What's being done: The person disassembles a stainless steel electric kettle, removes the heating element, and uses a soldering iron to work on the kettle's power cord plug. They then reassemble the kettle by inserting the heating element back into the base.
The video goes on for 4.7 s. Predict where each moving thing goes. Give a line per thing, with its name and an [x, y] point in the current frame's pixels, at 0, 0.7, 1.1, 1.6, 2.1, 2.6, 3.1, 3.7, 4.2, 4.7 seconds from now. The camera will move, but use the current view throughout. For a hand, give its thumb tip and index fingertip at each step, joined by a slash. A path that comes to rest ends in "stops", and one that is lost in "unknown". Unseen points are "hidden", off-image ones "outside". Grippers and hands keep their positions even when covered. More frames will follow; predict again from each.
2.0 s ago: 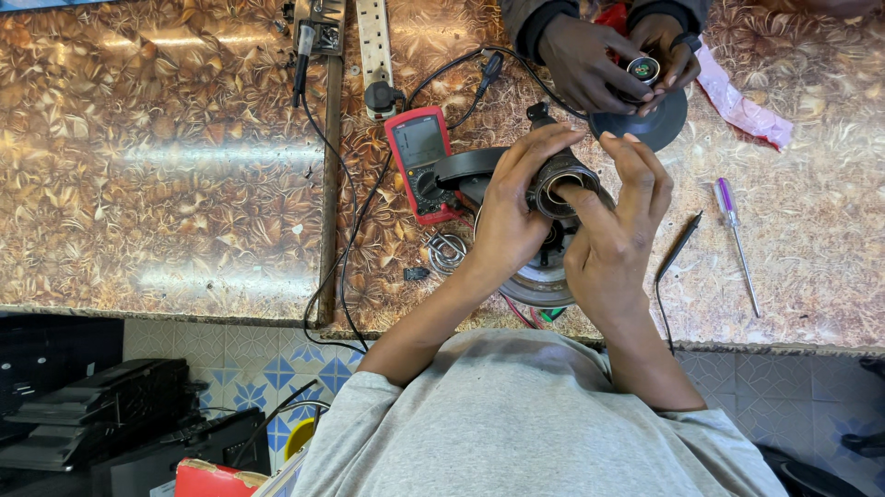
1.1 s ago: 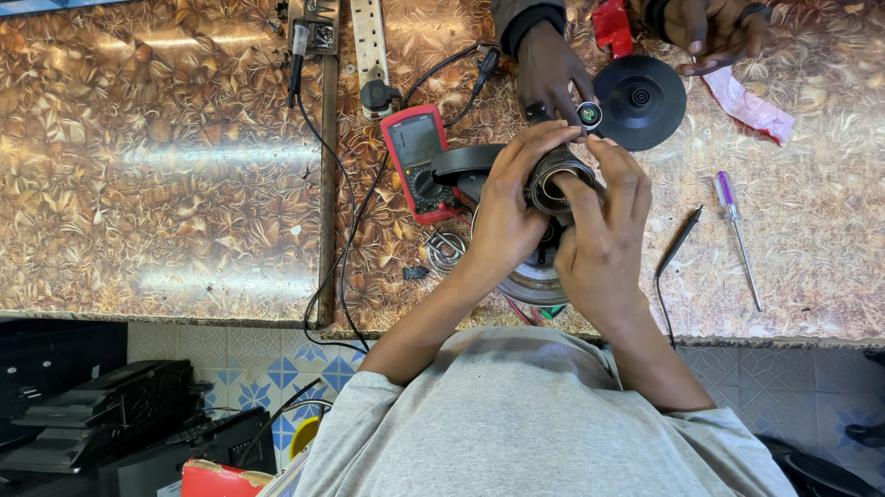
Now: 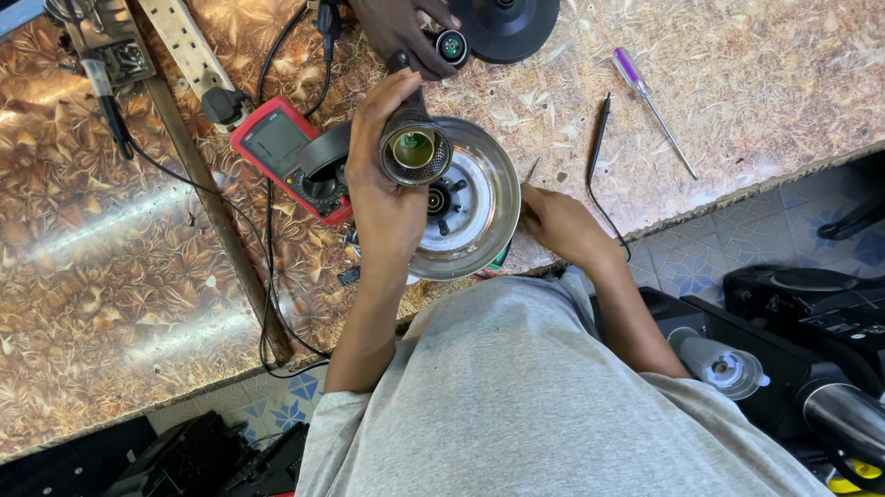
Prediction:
green and black screwdriver: [506, 248] [687, 176] [535, 261] [478, 254] [470, 255] [486, 250] [478, 249] [480, 254] [477, 252] [470, 253]
left hand: [419, 158]/[420, 86] [425, 152]/[407, 92] [418, 155]/[409, 94] [423, 160]/[408, 94] [423, 155]/[409, 92] [416, 170]/[407, 85] [411, 179]/[406, 87] [418, 172]/[409, 86] [414, 172]/[407, 86] [417, 163]/[406, 85]
right hand: [520, 217]/[514, 201] [648, 133]/[671, 132] [499, 228]/[513, 210] [458, 216]/[470, 204] [454, 219]/[452, 210] [463, 217]/[457, 212] [456, 213]/[451, 211] [455, 222]/[446, 218] [455, 221]/[445, 218] [448, 220]/[438, 217]

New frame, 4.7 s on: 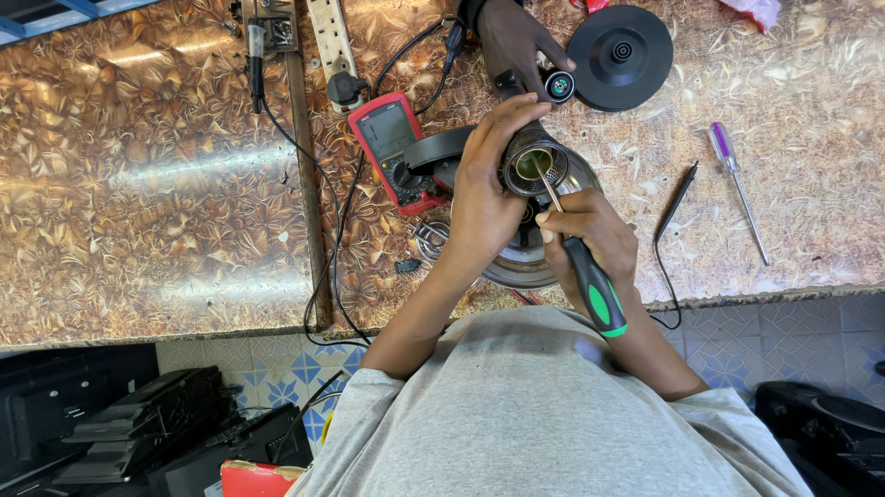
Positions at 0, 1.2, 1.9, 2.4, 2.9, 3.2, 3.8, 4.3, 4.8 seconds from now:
right hand: [549, 226]/[538, 222] [554, 232]/[545, 230] [549, 232]/[538, 228] [556, 237]/[547, 235] [556, 228]/[548, 226] [552, 230]/[542, 230] [543, 236]/[532, 234] [560, 238]/[552, 234] [553, 232]/[546, 232]

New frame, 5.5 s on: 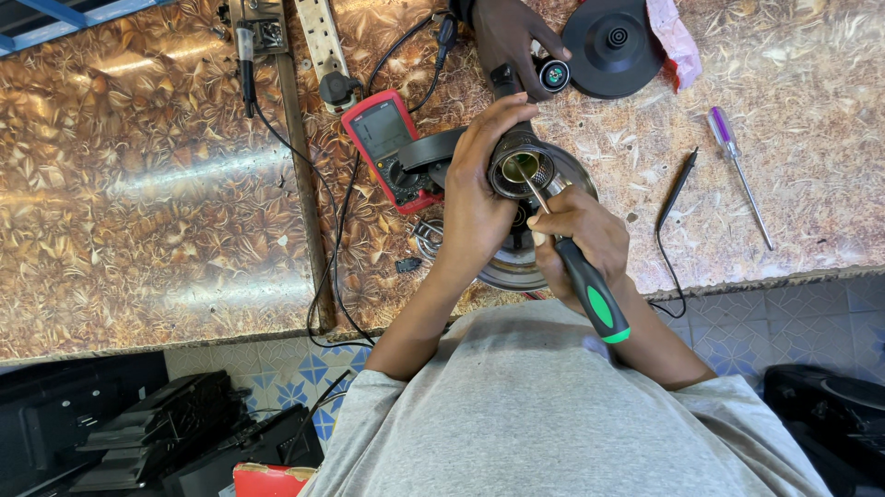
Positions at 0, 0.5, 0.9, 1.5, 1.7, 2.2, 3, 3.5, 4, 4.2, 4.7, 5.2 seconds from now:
dark microphone body with open top: [519, 152] [523, 151] [518, 151] [525, 153] [525, 154] [526, 155] [521, 152] [513, 154] [513, 156] [513, 156] [509, 157] [493, 166]
green and black screwdriver: [570, 253] [581, 252] [622, 266] [615, 234] [616, 227] [629, 221] [708, 274] [626, 167] [596, 175] [592, 176] [585, 171] [680, 147]
stainless steel electric kettle: [521, 224] [521, 224] [521, 224] [521, 224] [521, 224] [521, 224] [521, 224] [521, 224] [521, 224] [521, 224] [521, 224] [501, 238]
left hand: [516, 174]/[537, 103] [520, 172]/[539, 105] [521, 167]/[533, 105] [528, 168]/[543, 106] [529, 167]/[539, 105] [529, 170]/[541, 106] [524, 161]/[536, 115] [522, 173]/[530, 109] [520, 176]/[527, 109] [519, 176]/[529, 109] [518, 180]/[525, 110] [518, 184]/[511, 136]
right hand: [543, 229]/[532, 230] [551, 228]/[539, 222] [585, 268]/[570, 220] [556, 211]/[552, 193] [562, 206]/[557, 192] [576, 201]/[559, 189] [702, 273]/[634, 225] [604, 178]/[625, 167] [585, 181]/[603, 171] [585, 182]/[601, 173] [591, 165]/[605, 158] [568, 183]/[550, 179]

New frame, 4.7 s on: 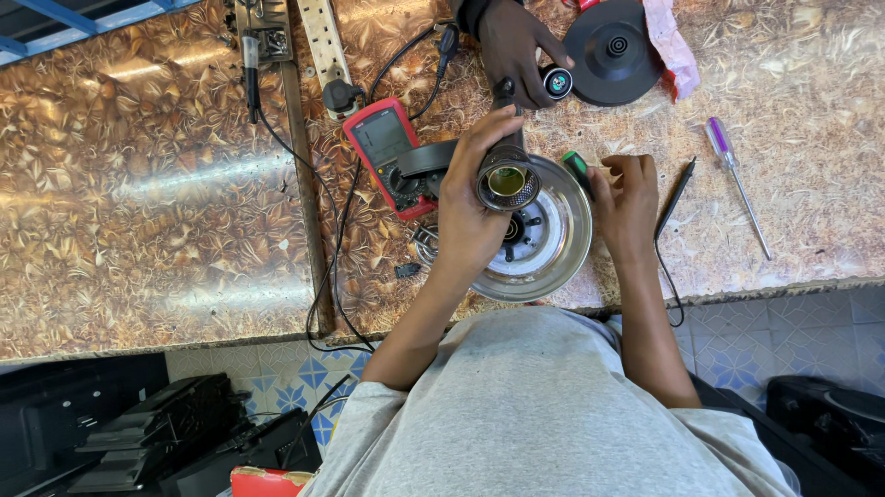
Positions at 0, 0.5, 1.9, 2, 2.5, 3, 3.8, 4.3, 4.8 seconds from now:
dark microphone body with open top: [506, 162] [491, 170] [519, 159] [522, 159] [533, 136] [540, 147] [565, 138] [574, 159] [561, 159]
green and black screwdriver: [584, 177] [681, 156] stops
stainless steel electric kettle: [519, 229] [498, 241] [513, 238] [516, 237] [517, 233] [518, 239] [517, 236] [521, 236] [530, 236]
left hand: [515, 184]/[522, 116] [515, 188]/[508, 141] [538, 182]/[533, 140] [539, 185]/[537, 139] [543, 164]/[539, 122] [538, 175]/[547, 130] [532, 187]/[535, 136] [492, 196]/[474, 165] [517, 215]/[486, 180]
right hand: [589, 171]/[604, 164] [567, 188]/[549, 185] [562, 194]/[579, 164] [555, 189]/[574, 157] [566, 163]/[579, 130] [548, 182]/[551, 164] [548, 183]/[585, 129] [541, 177]/[573, 130] [533, 188]/[550, 146]

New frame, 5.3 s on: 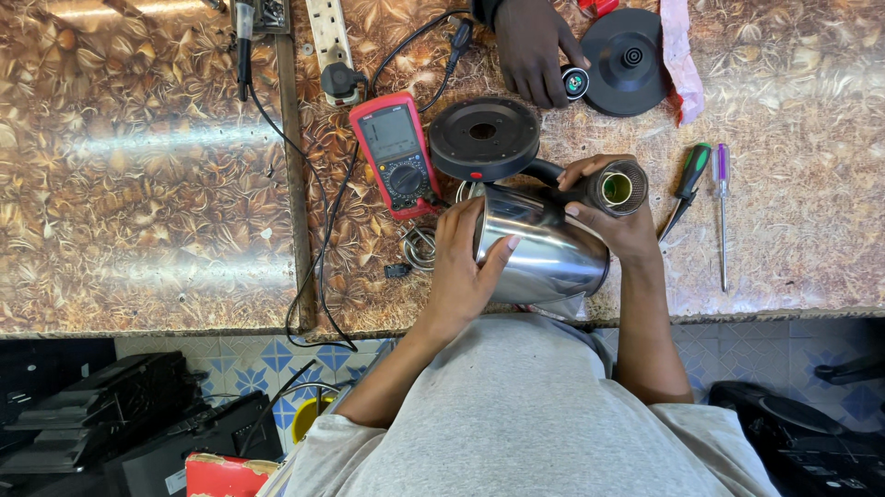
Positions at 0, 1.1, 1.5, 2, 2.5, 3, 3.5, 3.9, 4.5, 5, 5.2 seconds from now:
dark microphone body with open top: [602, 192] [606, 196] [605, 204] [702, 267] [618, 213] [625, 172] [641, 148] stops
stainless steel electric kettle: [536, 250] [519, 255] [515, 258] [522, 257] stops
soldering iron: [243, 37] [243, 37] [243, 37] [243, 37] [243, 37] [251, 84] [504, 167] [650, 225] [745, 234] [772, 222] [754, 212]
microphone capsule with green circuit board: [574, 83] [574, 83] [574, 83] [574, 83] [574, 83] [574, 83] [574, 83] [574, 83] [610, 72] [621, 69] [629, 72]
left hand: [513, 241]/[488, 198] [538, 188]/[534, 206] [539, 195]/[543, 202] [521, 207]/[533, 186] [201, 65]/[190, 52] [235, 118]/[270, 132] [453, 218]/[462, 223] [639, 286]/[623, 262] [613, 48]/[605, 31] [591, 52]/[591, 57] [599, 55]/[596, 57]
right hand: [557, 209]/[583, 172] [569, 204]/[578, 182] [567, 213]/[583, 181] [715, 283]/[699, 241] [588, 217]/[598, 193] [593, 186]/[604, 163] [652, 187]/[632, 159] [600, 249]/[618, 221] [698, 251]/[721, 246] [733, 247]/[751, 238] [722, 239]/[730, 234]

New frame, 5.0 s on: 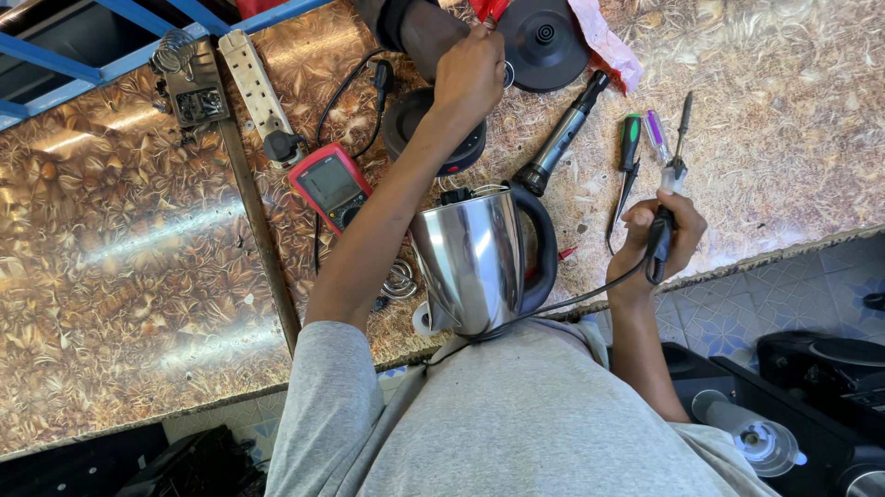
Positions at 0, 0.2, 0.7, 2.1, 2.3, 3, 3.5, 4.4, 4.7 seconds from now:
dark microphone body with open top: [563, 134] [563, 134] [563, 134] [559, 139] [559, 144] [570, 165] [576, 235] [556, 250] [552, 252]
soldering iron: [672, 179] [651, 176] [623, 171] [579, 144] [569, 145] [629, 148] [650, 211] [625, 226] [619, 229]
microphone capsule with green circuit board: [505, 75] [503, 78] [491, 103] [469, 170] [466, 179] [465, 212] [496, 266] hidden hidden
left hand: [494, 61]/[494, 66] [496, 64]/[492, 67] [487, 76]/[482, 80] [480, 123]/[480, 136] [480, 138]/[486, 142] [502, 191]/[511, 190] [535, 262]/[532, 252] [527, 276]/[548, 264] [521, 286]/[531, 275]
right hand: [647, 212]/[664, 198] [632, 207]/[643, 199] [611, 203]/[615, 186] [552, 181]/[541, 157] [545, 175]/[536, 165] [572, 166]/[581, 161] [566, 242]/[602, 236] [541, 259]/[576, 253] [542, 263]/[570, 255]

